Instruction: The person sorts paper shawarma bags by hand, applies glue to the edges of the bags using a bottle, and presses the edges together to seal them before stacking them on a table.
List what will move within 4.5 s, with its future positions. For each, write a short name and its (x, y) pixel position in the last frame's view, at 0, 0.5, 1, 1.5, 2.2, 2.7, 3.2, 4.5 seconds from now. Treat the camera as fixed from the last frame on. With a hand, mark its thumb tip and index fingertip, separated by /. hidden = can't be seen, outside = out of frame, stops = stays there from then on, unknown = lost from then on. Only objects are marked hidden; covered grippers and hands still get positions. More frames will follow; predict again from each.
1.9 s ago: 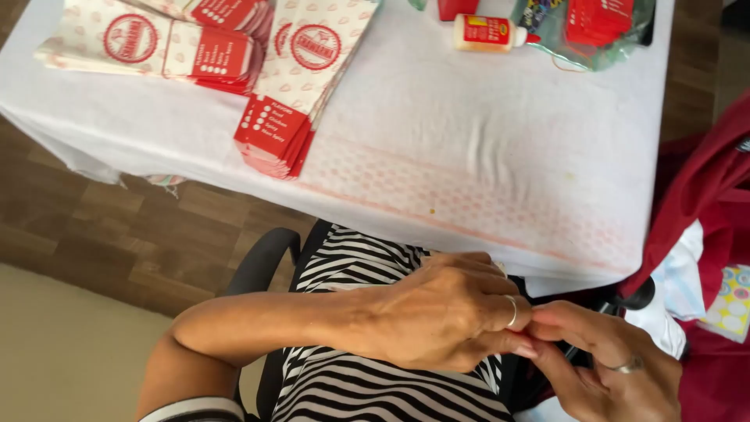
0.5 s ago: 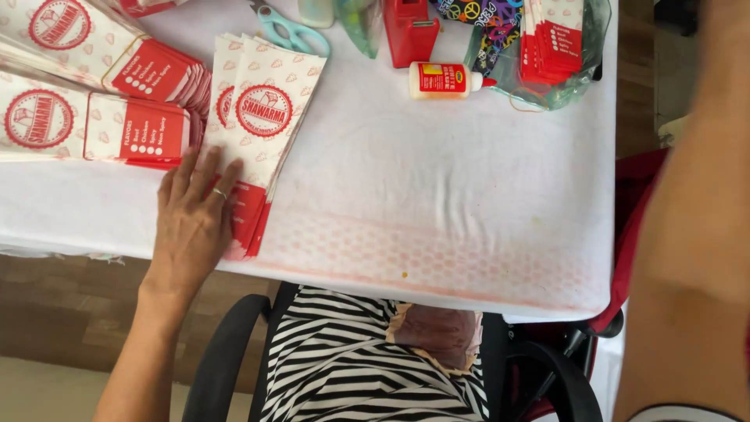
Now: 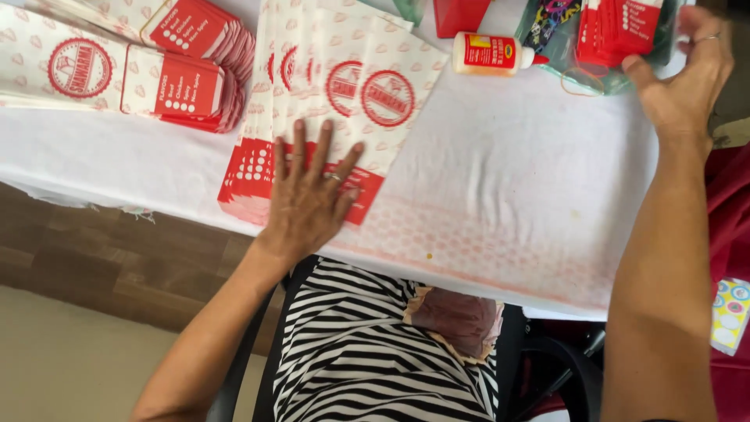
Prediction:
red and white shawarma bag: (377, 123) (476, 187) (531, 193) (540, 197) (532, 195) (548, 197) (585, 221) (646, 213)
red and white shawarma bag: (345, 117) (425, 164) stops
left hand: (363, 189)/(362, 140) (439, 243)/(445, 193) (498, 288)/(500, 273) (506, 285)/(499, 281) (496, 280)/(500, 275) (495, 288)/(518, 287) (476, 341)/(489, 323) (447, 330)/(441, 327)
right hand: (629, 63)/(670, 15) (443, 264)/(450, 234) (507, 295)/(515, 283) (515, 287)/(519, 286) (528, 285)/(532, 281) (544, 288)/(543, 282) (622, 304)/(620, 297) (479, 339)/(479, 334)

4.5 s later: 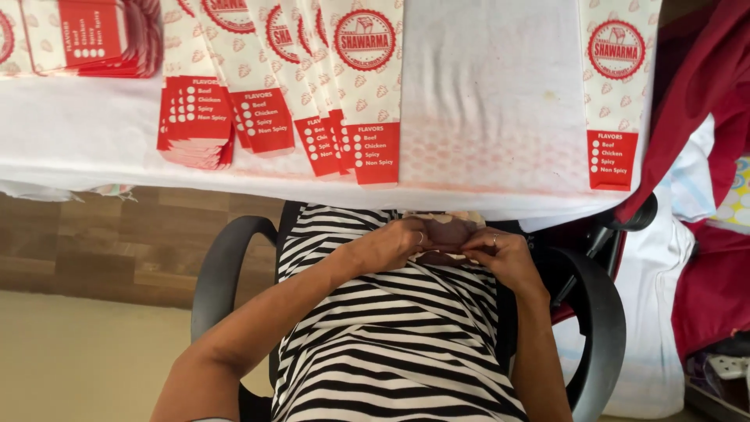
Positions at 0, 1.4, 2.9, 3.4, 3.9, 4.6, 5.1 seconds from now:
red and white shawarma bag: (614, 76) (614, 76) (627, 79) (633, 83) (625, 79) stops
red and white shawarma bag: (368, 68) (492, 70) (555, 78) (574, 76) stops
red and white shawarma bag: (333, 70) (333, 70) (333, 70) (333, 70) (421, 60) (465, 71) (467, 74)
left hand: (428, 249)/(423, 248) (470, 200)/(470, 178) (528, 185)/(546, 159) (547, 184)/(567, 153) (431, 141)/(438, 110) (454, 188)/(448, 180) (453, 175)/(451, 167)
right hand: (462, 253)/(461, 248) (482, 190)/(487, 178) (619, 177)/(628, 162) (609, 182)/(626, 169) (540, 175)/(546, 161) (464, 188)/(466, 178) (468, 175)/(476, 176)

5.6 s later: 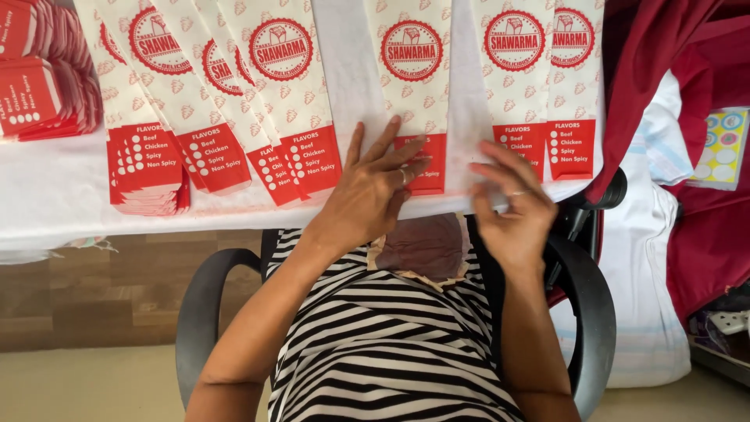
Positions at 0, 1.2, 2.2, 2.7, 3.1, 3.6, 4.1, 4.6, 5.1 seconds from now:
red and white shawarma bag: (414, 80) (459, 75) (467, 75) stops
red and white shawarma bag: (291, 79) (351, 76) (415, 82) stops
red and white shawarma bag: hidden (276, 86) (276, 86) (276, 86) (281, 85) (359, 85) stops
red and white shawarma bag: hidden (226, 98) (226, 98) (226, 98) (226, 98) (226, 98) (226, 98) (226, 98) (267, 96)
left hand: (409, 194)/(429, 166) (397, 157)/(390, 127) (424, 200)/(422, 195) (411, 191)/(419, 186) (332, 181)/(329, 134) (374, 177)/(386, 158) (376, 204)/(370, 198) (360, 191)/(367, 187) (321, 175)/(319, 145)
right hand: (476, 181)/(469, 166) (469, 182)/(472, 165) (433, 198)/(436, 191) (437, 190)/(438, 182) (446, 192)/(427, 176) (444, 191)/(422, 173) (385, 200)/(386, 191) (386, 192)/(390, 189) (392, 195)/(374, 179)

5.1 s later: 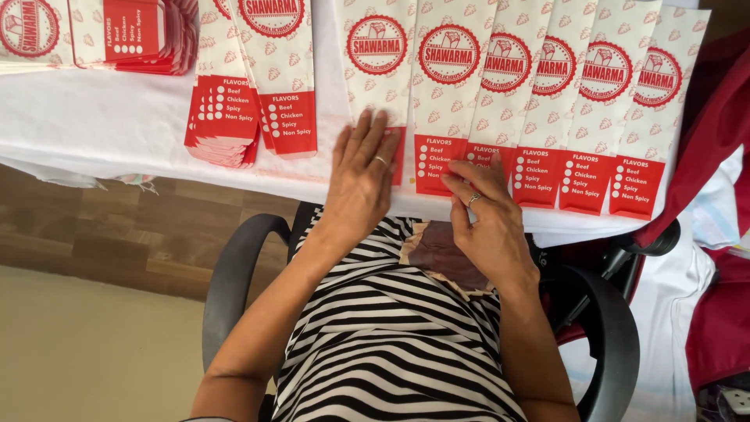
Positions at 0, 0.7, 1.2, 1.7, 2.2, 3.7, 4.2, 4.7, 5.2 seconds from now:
red and white shawarma bag: (376, 75) (391, 80) (386, 78) (384, 77) (385, 81) (398, 84) stops
red and white shawarma bag: (278, 41) (278, 41) (278, 41) (278, 41) (278, 41) (343, 77) stops
left hand: (390, 163)/(396, 133) (410, 167)/(417, 134) (387, 197)/(383, 189) (383, 182)/(382, 177) (370, 181)/(382, 178) (333, 190)/(329, 179) (329, 188)/(328, 179) (334, 178)/(327, 177) (305, 172)/(320, 170)
right hand: (454, 196)/(442, 177) (453, 194)/(441, 171) (396, 197)/(399, 187) (397, 181)/(405, 180) (400, 186)/(403, 180) (347, 192)/(352, 185) (346, 189)/(353, 185) (344, 181)/(355, 181) (355, 185)/(354, 182)

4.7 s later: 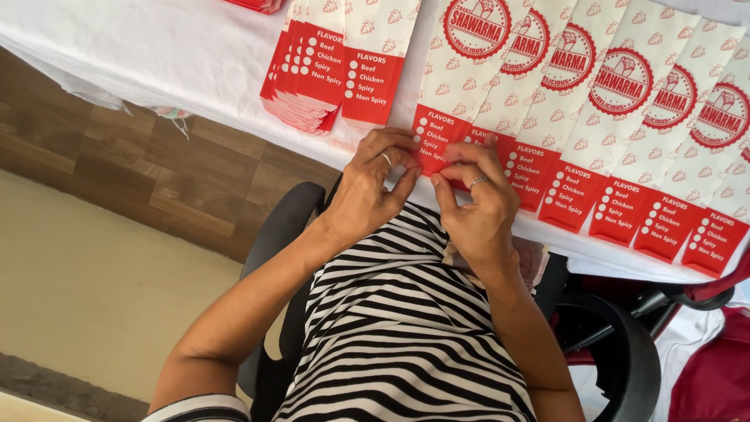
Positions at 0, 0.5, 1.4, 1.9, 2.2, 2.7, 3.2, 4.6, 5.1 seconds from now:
red and white shawarma bag: (384, 23) (384, 23) (429, 45) (414, 43) (416, 42) (411, 43) (412, 42) (421, 45) (422, 46)
left hand: (423, 167)/(416, 163) (395, 154)/(413, 155) (404, 140)/(397, 125) (391, 152)/(396, 131) (378, 164)/(380, 146) (370, 153)/(370, 146) (362, 150)/(364, 145) (365, 138)/(381, 139) (361, 156)/(394, 147)
right hand: (431, 171)/(442, 174) (439, 177)/(443, 175) (438, 179)/(430, 161) (440, 180)/(428, 159) (387, 170)/(391, 161) (382, 159)/(389, 158) (384, 162)/(389, 159) (399, 160)/(398, 158) (609, 146)/(630, 136)

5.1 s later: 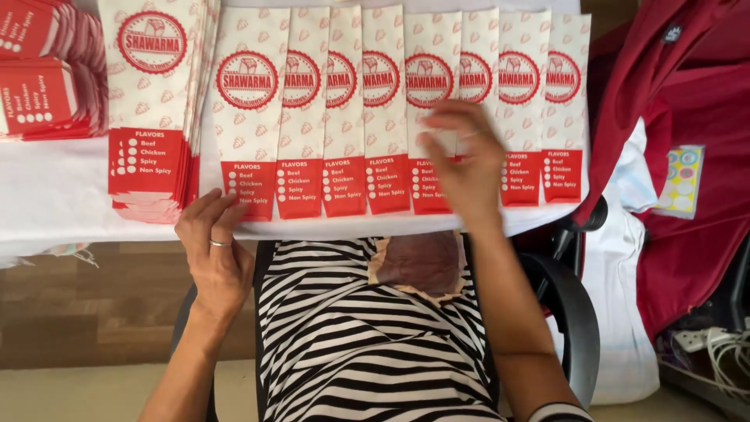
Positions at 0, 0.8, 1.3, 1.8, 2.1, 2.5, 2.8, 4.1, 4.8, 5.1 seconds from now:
glue bottle with red label: hidden outside (722, 105) (702, 193) (681, 189) (664, 190) (682, 192) (691, 197) (700, 197) (646, 190)
left hand: (216, 226)/(244, 205) (412, 222)/(351, 232) (541, 178)/(539, 173) (563, 199)/(560, 180) (555, 206)/(561, 177) (555, 206)/(561, 175) (555, 206)/(562, 174) (544, 175)/(563, 176) (512, 171)/(524, 176) (518, 203)/(520, 180)
right hand: (422, 135)/(426, 123) outside (679, 122)/(699, 119) (651, 202)/(674, 203) (635, 198)/(658, 200) (622, 198)/(643, 198) (638, 201)/(660, 206) (649, 203)/(666, 206) (670, 206)/(696, 225) (603, 198)/(621, 197)

